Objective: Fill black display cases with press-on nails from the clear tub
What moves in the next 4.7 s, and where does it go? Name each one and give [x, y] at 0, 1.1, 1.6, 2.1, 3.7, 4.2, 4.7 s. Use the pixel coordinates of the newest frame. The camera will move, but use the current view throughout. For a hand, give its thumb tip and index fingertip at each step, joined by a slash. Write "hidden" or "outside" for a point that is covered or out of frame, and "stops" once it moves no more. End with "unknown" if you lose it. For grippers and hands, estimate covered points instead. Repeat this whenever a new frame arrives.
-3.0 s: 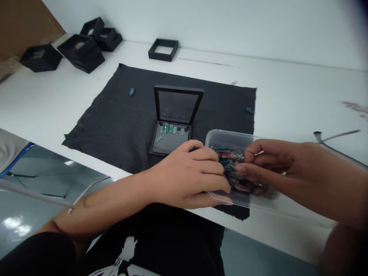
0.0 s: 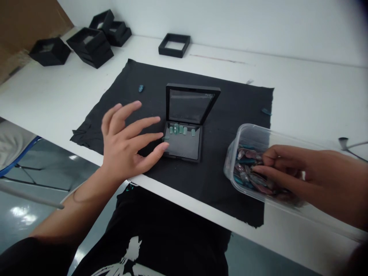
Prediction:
green press-on nail: [166, 140] [172, 143] [172, 143] hidden [173, 144] [171, 143] [170, 142]
left hand: [165, 146]/[166, 135] [170, 151]/[172, 139] [170, 149]/[173, 141] [170, 147]/[172, 138] [170, 146]/[172, 141] [171, 148]/[176, 143] [155, 134]/[164, 141]

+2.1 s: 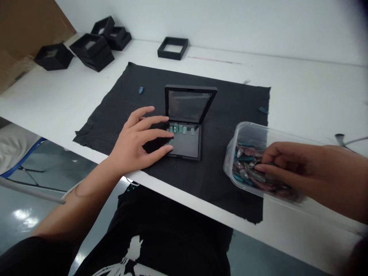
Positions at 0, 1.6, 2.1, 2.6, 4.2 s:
left hand: [169, 146]/[171, 137] [169, 145]/[172, 140] [170, 146]/[175, 141] [154, 133]/[163, 140] [170, 146]/[173, 141]

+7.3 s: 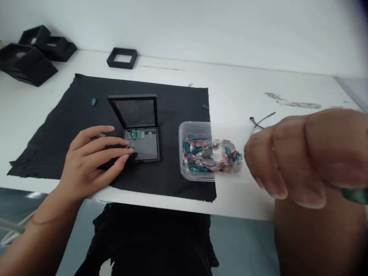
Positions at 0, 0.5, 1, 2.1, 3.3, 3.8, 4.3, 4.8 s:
green press-on nail: [355, 195] [337, 201] [176, 208] [137, 146] stops
left hand: [124, 155]/[132, 152] [123, 156]/[131, 153] [115, 148]/[107, 124] [126, 162]/[132, 147] [124, 162]/[131, 149] [125, 160]/[131, 145] [141, 174]/[150, 164] [191, 177]/[207, 167]
right hand: outside/[271, 164] [353, 194]/[282, 172] [158, 195]/[130, 192] [139, 148]/[138, 143] [140, 150]/[143, 145] [135, 153]/[138, 149] [246, 151]/[239, 153] [236, 144]/[228, 150]

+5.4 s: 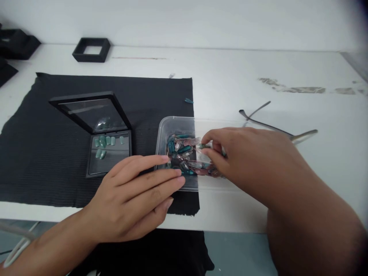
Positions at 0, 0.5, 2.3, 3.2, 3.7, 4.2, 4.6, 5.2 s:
clear plastic tub of press-on nails: [198, 155] [198, 155] [198, 155] [194, 166] [210, 156] [218, 143] stops
green press-on nail: [205, 146] [206, 151] [192, 175] [165, 200] [145, 218] [124, 209] [86, 188] [82, 180]
left hand: [165, 195]/[182, 181] [168, 195]/[183, 182] [164, 198]/[177, 189] [170, 195]/[171, 191] [138, 214]/[139, 228] [111, 219]/[116, 232] [83, 198]/[78, 200] [76, 189]/[69, 190]
right hand: [209, 148]/[208, 151] [209, 152]/[212, 152] [193, 173]/[182, 179] [174, 192]/[201, 202] [194, 150]/[198, 149] [223, 127]/[218, 120] [89, 204]/[87, 177] [90, 189]/[75, 166]

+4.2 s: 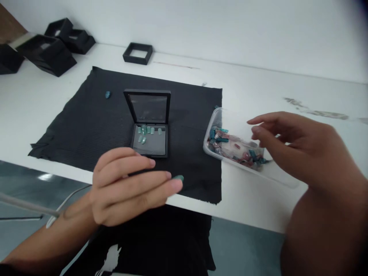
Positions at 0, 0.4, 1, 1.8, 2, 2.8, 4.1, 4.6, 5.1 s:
green press-on nail: [178, 179] [148, 158] [146, 153] [149, 149] [147, 149] [145, 157] [149, 156] [154, 146] [152, 145]
left hand: [165, 185]/[176, 191] [144, 166]/[143, 166] [140, 158]/[137, 157] [142, 159]/[146, 160] [141, 159]/[146, 159] [141, 164]/[143, 165] [138, 158]/[133, 156] [132, 142]/[135, 138] [134, 142]/[136, 144]
right hand: [252, 133]/[248, 126] [149, 171]/[152, 150] [146, 162]/[140, 141] [143, 160]/[141, 169] [148, 159]/[146, 174] [144, 169]/[142, 151] [149, 163]/[150, 147] [152, 150]/[153, 142] [153, 151]/[153, 144]

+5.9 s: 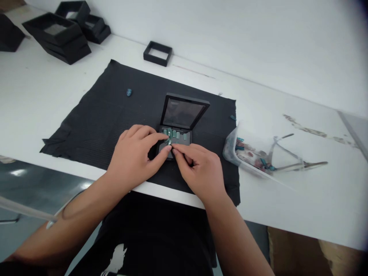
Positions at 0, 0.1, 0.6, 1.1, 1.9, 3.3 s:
left hand: [168, 146]/[167, 138] [169, 146]/[167, 137] [166, 145]/[164, 144] [168, 145]/[167, 140] [171, 150]/[177, 146] [233, 158]/[256, 140]
right hand: [177, 150]/[169, 145] [177, 151]/[170, 145] [177, 150]/[176, 145] [175, 147]/[175, 143] [270, 173]/[274, 168] [237, 159]/[233, 165]

